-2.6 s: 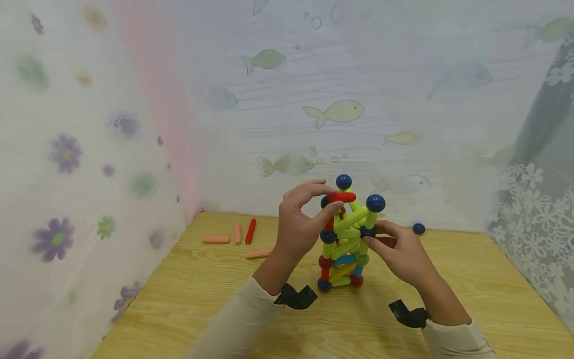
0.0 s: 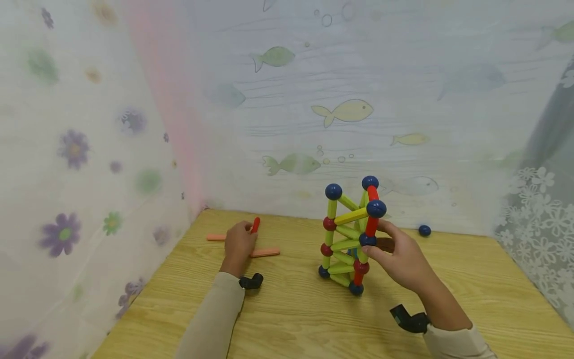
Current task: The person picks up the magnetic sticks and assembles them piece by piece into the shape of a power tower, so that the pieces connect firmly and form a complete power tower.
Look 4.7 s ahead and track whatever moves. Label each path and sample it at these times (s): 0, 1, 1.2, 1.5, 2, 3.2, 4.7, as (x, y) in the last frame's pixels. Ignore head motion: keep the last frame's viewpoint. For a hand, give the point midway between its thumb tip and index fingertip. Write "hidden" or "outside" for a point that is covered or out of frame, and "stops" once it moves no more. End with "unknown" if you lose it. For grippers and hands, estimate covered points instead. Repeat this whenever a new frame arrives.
short red magnetic stick: (257, 224) (262, 224) (280, 197) (324, 188) (354, 200) (360, 196) (360, 196)
left hand: (253, 229) (262, 219) (279, 198) (320, 189) (353, 203) (337, 234) (268, 228)

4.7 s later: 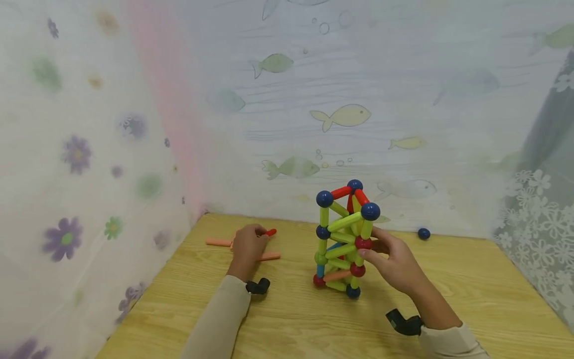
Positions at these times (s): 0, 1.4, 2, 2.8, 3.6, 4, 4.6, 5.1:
short red magnetic stick: (270, 233) (350, 208) stops
orange magnetic stick: (268, 256) (268, 256) (268, 256) (268, 256) (341, 165) (347, 170) stops
orange magnetic stick: (218, 242) (218, 242) (218, 242) (218, 242) (218, 242) (218, 242) (233, 240) (242, 238)
left hand: (268, 232) (339, 209) (325, 206) (265, 255) (337, 164) (328, 176) (233, 235) (237, 245)
right hand: (357, 237) (355, 239) (352, 242) (354, 263) stops

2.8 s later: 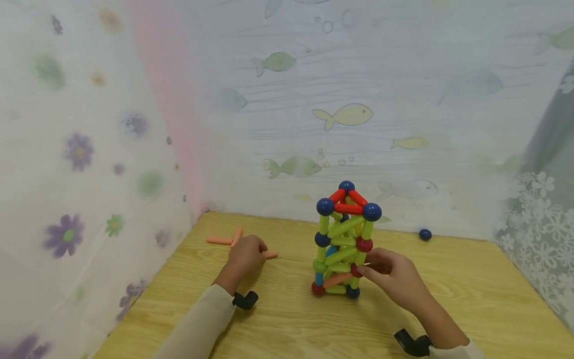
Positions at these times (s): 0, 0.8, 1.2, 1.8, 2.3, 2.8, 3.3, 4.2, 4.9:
orange magnetic stick: (268, 255) (343, 165) (349, 170) stops
orange magnetic stick: (219, 240) (219, 240) (219, 240) (233, 238) (243, 237) (288, 189) (332, 177) (337, 180) (341, 175)
orange magnetic stick: (237, 236) (237, 236) (237, 236) (237, 236) (237, 236) (237, 236) (237, 236) (237, 236) (221, 247)
left hand: (266, 254) (339, 164) (330, 176) (234, 234) (238, 244) (282, 198) (323, 190) (325, 189) (220, 236)

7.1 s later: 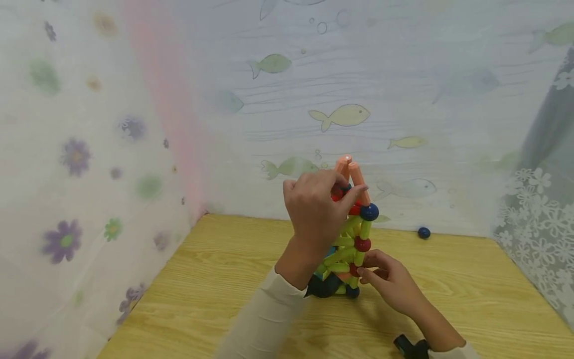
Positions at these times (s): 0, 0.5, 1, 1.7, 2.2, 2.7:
blue magnetic ball: (423, 232) (423, 232) (423, 232) (410, 239) (376, 157) (352, 154)
left hand: (349, 186) (321, 211) (321, 213) (321, 214) (331, 169) (348, 163)
right hand: (354, 264) (410, 236) unknown

